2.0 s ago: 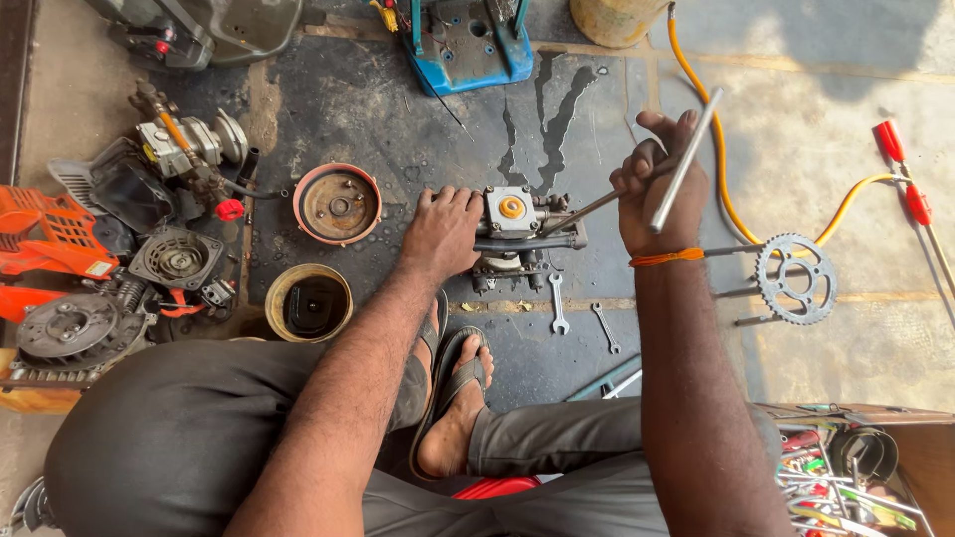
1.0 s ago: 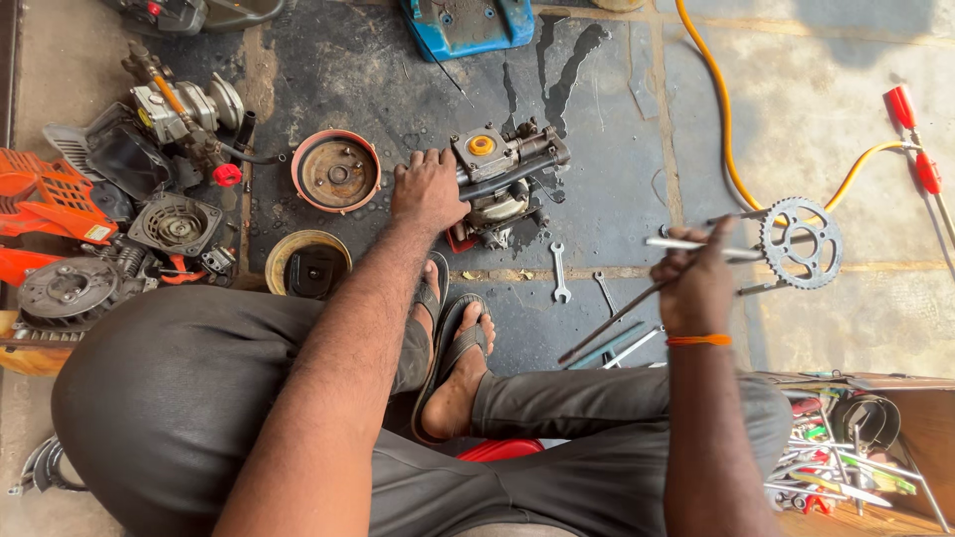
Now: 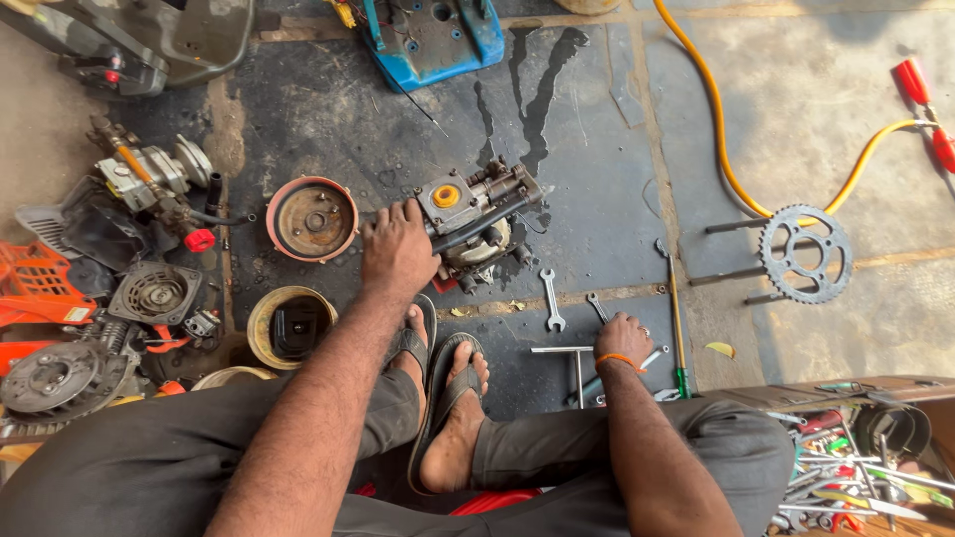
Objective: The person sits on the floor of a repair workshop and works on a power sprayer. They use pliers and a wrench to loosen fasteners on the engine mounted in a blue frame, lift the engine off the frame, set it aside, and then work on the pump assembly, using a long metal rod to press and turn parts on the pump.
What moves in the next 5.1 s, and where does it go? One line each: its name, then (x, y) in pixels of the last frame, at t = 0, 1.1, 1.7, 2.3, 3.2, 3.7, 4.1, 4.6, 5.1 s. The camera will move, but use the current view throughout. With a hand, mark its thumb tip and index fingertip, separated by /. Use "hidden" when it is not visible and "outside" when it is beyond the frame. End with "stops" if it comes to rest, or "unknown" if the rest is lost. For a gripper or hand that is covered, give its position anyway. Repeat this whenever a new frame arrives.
metal pump assembly with orange cap: (455, 224) (478, 214) (489, 217) (473, 211) (476, 212) (490, 213) (488, 217) (479, 220) (471, 221)
small dark open-ended spanner: (600, 312) (482, 326) (500, 334) (504, 337) (509, 373) hidden hidden hidden hidden
left hand: (434, 256)/(405, 206) (448, 241)/(422, 194) (450, 237)/(431, 196) (451, 249)/(423, 196) (446, 246)/(423, 195) (456, 240)/(433, 192) (454, 239)/(430, 195) (447, 240)/(424, 201) (458, 255)/(418, 207)
right hand: (612, 322)/(618, 318) (523, 342)/(524, 328) (519, 350)/(524, 340) (531, 359)/(526, 350) (514, 364)/(497, 357) (453, 285)/(445, 278) (457, 259)/(445, 263) (450, 247)/(430, 247) (467, 250)/(420, 243)

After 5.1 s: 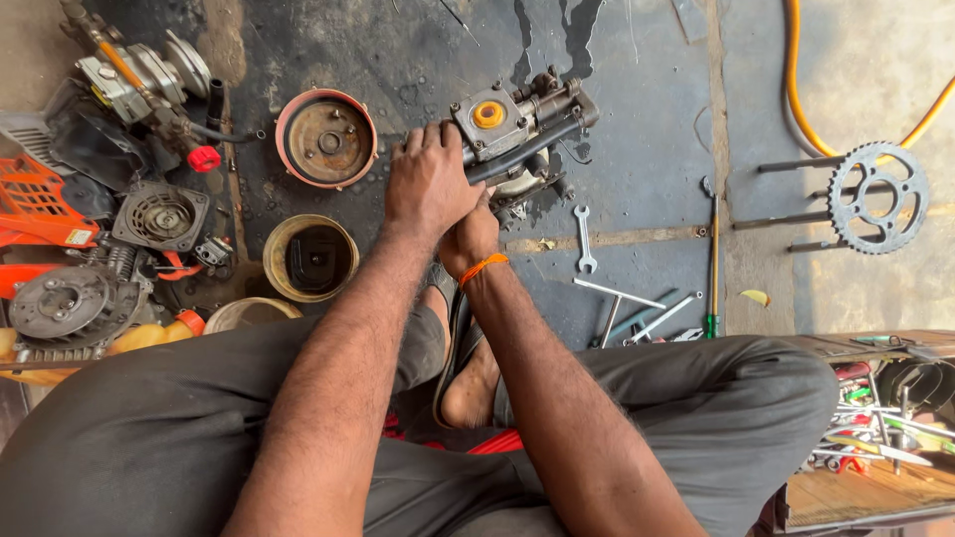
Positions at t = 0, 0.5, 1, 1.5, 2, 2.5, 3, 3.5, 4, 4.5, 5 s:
small dark open-ended spanner: hidden (520, 222) (571, 217) (626, 212) (607, 269) (587, 285) stops
left hand: (483, 185)/(441, 127) (476, 180)/(446, 114) (482, 179)/(455, 114) (480, 172)/(452, 109) (476, 184)/(454, 172) (490, 163)/(473, 165) (496, 169)/(472, 165) (495, 170)/(472, 167) stops
right hand: (493, 180)/(442, 170) (530, 210)/(510, 218) (468, 194)/(455, 194) (619, 202)/(601, 217) (607, 273)/(597, 289) (575, 290)/(585, 297) stops

